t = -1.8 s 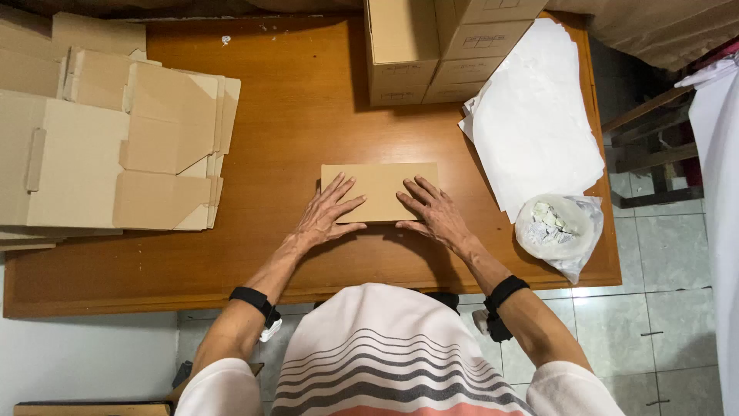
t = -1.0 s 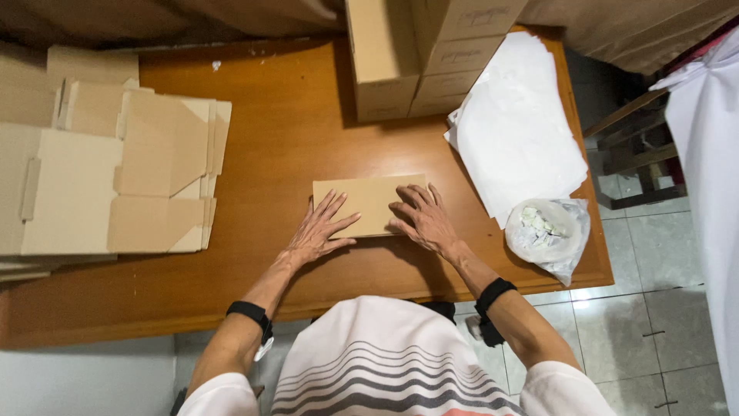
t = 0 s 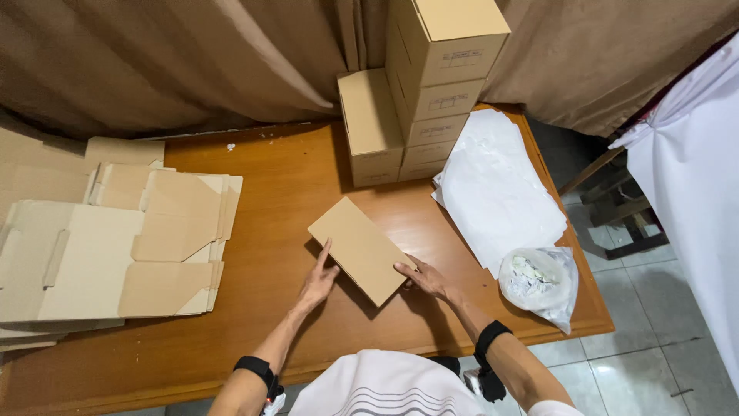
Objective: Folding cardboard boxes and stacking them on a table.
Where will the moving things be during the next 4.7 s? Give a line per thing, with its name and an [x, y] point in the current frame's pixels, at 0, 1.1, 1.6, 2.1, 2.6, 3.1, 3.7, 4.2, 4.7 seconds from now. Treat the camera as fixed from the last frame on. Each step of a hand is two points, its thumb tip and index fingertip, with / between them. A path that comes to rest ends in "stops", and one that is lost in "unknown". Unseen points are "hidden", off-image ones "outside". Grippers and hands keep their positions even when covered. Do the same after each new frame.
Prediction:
brown cardboard box: [361, 251] [355, 95] [368, 84] [355, 105] stops
brown cardboard box: [136, 252] [136, 252] [136, 252] [136, 252] [136, 252] [165, 250] [288, 244] [348, 245] [342, 247]
left hand: [338, 270]/[327, 241] [363, 167]/[333, 137] [360, 130]/[342, 117] [346, 144]/[331, 133] [242, 266]/[201, 250] [252, 294]/[225, 283] [299, 329]/[285, 300] [328, 320]/[325, 298] [307, 278]/[298, 266]
right hand: [397, 265]/[398, 256] [396, 142]/[406, 125] [388, 137]/[407, 111] [376, 156]/[393, 130] [392, 230]/[397, 209] [393, 255]/[397, 236] [378, 271]/[374, 245] [400, 315]/[379, 267] [388, 277]/[385, 269]

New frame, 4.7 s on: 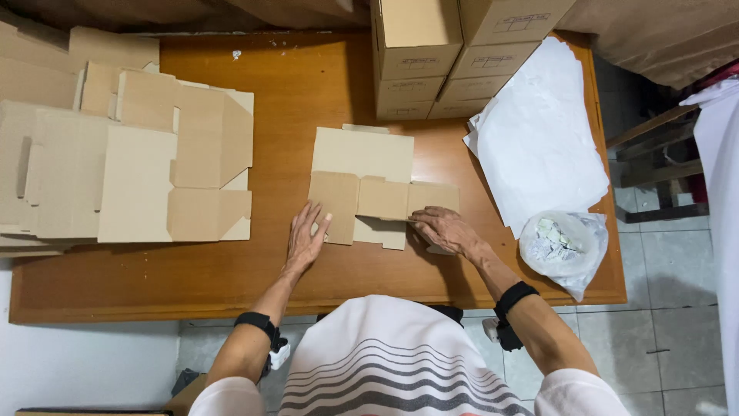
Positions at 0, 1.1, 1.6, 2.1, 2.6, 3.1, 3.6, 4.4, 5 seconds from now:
brown cardboard box: [375, 191] [385, 204] [369, 187] [364, 190] [368, 187] [382, 184] [382, 186] [389, 199] [385, 203]
left hand: [330, 219]/[320, 204] [364, 202]/[358, 170] [317, 162]/[322, 158] [302, 172]/[312, 168] [302, 171]/[312, 168] [328, 158]/[328, 157] [356, 193]/[325, 161] [340, 177]/[337, 166] [361, 198]/[337, 162]
right hand: [416, 226]/[412, 217] [419, 166]/[419, 160] [396, 236]/[402, 209] [406, 209]/[414, 176] [408, 206]/[452, 157] [421, 217]/[424, 194] [418, 218]/[421, 200] [439, 183]/[446, 157] [416, 194]/[434, 173]

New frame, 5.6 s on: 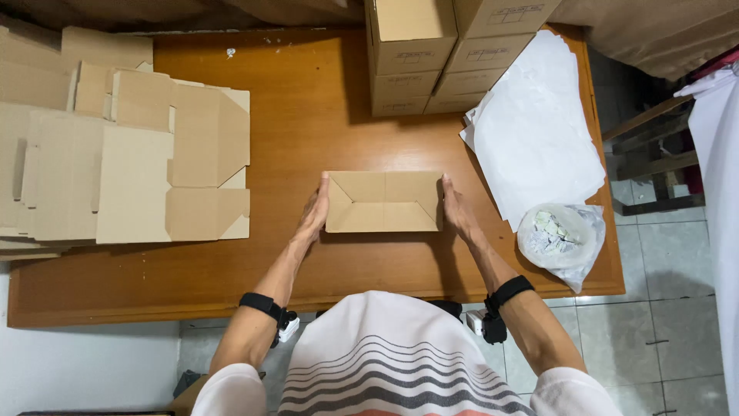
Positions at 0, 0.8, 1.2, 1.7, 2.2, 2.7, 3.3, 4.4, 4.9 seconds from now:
white paper sheet: [537, 125] [537, 125] [537, 125] [537, 125] [537, 125] [540, 116] [459, 146] [399, 209] [397, 209]
left hand: [326, 174]/[325, 185] [326, 200]/[313, 191] [320, 200]/[319, 193] [315, 202]/[316, 196] [330, 201]/[321, 192] [336, 205]/[326, 182] [346, 203]/[338, 181] [364, 201]/[361, 188] [361, 202]/[363, 190]
right hand: [448, 176]/[444, 193] [425, 201]/[434, 191] [437, 201]/[436, 198] [438, 200]/[436, 203] [428, 201]/[428, 196] [486, 185]/[507, 166] [424, 189]/[425, 184] [424, 208]/[426, 190] [391, 232]/[389, 223]

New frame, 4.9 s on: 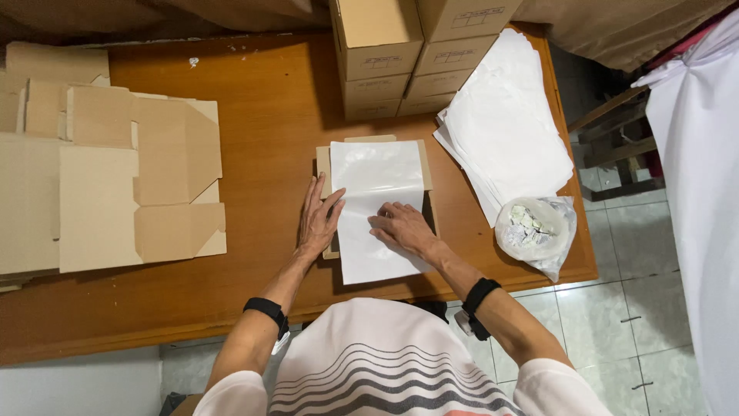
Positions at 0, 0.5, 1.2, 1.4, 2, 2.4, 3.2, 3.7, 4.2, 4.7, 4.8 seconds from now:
white paper sheet: [379, 208] [378, 196] [373, 195] [379, 191] [375, 195] [373, 196] [377, 192] [377, 198] [379, 197] stops
small white sachet: hidden hidden hidden hidden hidden hidden hidden hidden [529, 228] [409, 223] [381, 222]
left hand: [343, 203]/[344, 191] [343, 208]/[343, 191] [343, 210]/[335, 187] [345, 204]/[334, 172] [346, 207]/[333, 175] [336, 212]/[331, 174] [340, 207]/[341, 176] [329, 209]/[332, 172] [328, 208]/[323, 169] [333, 205]/[331, 173] [333, 206]/[334, 176]
right hand: [374, 231]/[372, 222] [371, 226]/[371, 216] [369, 253]/[371, 223] [376, 252]/[380, 236] [359, 241]/[354, 217] [358, 236]/[352, 211] [415, 206]/[419, 205] [507, 238]/[518, 228] [525, 232]/[527, 224] [422, 198]/[428, 193] [417, 185]/[423, 169]

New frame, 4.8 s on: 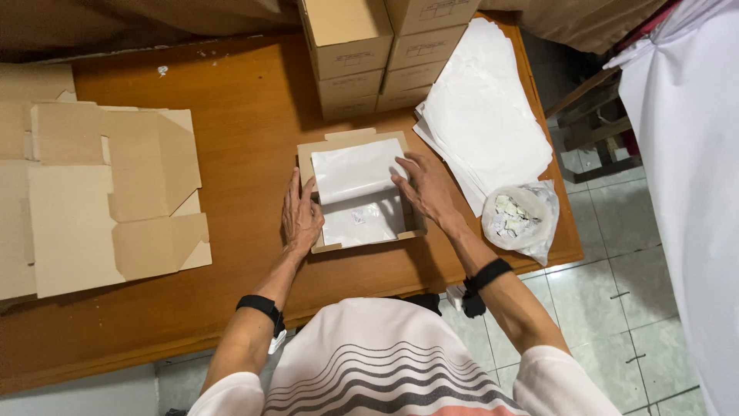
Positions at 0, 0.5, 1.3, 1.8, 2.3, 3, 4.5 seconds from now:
brown cardboard box: [360, 192] [361, 195] [357, 191] [356, 189] [353, 180] stops
white paper sheet: [360, 191] [358, 201] [360, 215] [354, 208] stops
left hand: [312, 208]/[310, 177] [317, 197]/[317, 193] [337, 216]/[342, 198] [299, 219]/[297, 202] [307, 216]/[300, 198] [329, 232]/[320, 211] [309, 233]/[289, 202]
right hand: [393, 179]/[398, 162] [384, 191]/[387, 179] [387, 211]/[389, 194] [421, 203]/[417, 184] [403, 213]/[404, 195] [400, 224]/[406, 192] [413, 180]/[410, 165]

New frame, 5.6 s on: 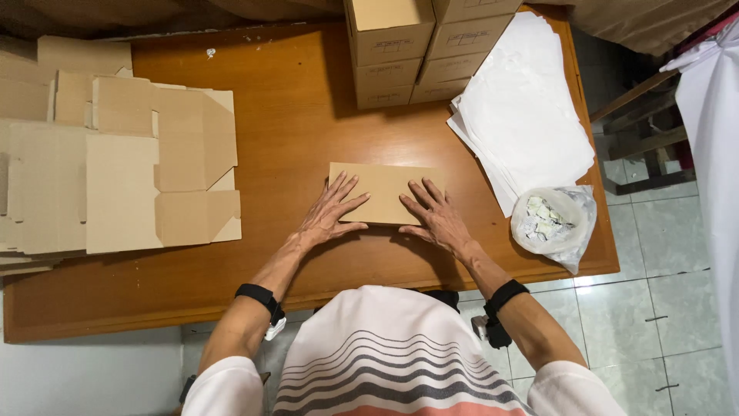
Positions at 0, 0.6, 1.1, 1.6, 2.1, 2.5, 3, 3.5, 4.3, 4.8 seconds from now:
brown cardboard box: [385, 194] [385, 195] [381, 196] [362, 182] [357, 177] [333, 120] outside outside outside outside
left hand: [366, 231]/[369, 196] [367, 235]/[370, 201] [360, 230]/[368, 204] [334, 191]/[330, 170] [348, 209]/[330, 195] [353, 197]/[322, 160] [380, 1]/outside outside [337, 13]/[340, 23] [344, 68]/[342, 80]
right hand: [400, 234]/[401, 196] [402, 237]/[401, 205] [417, 195]/[426, 167] [402, 208]/[403, 191] [396, 206]/[399, 187] [398, 182]/[403, 144] [447, 13]/outside [437, 16]/outside [520, 54]/[503, 56] [507, 70]/[491, 75]

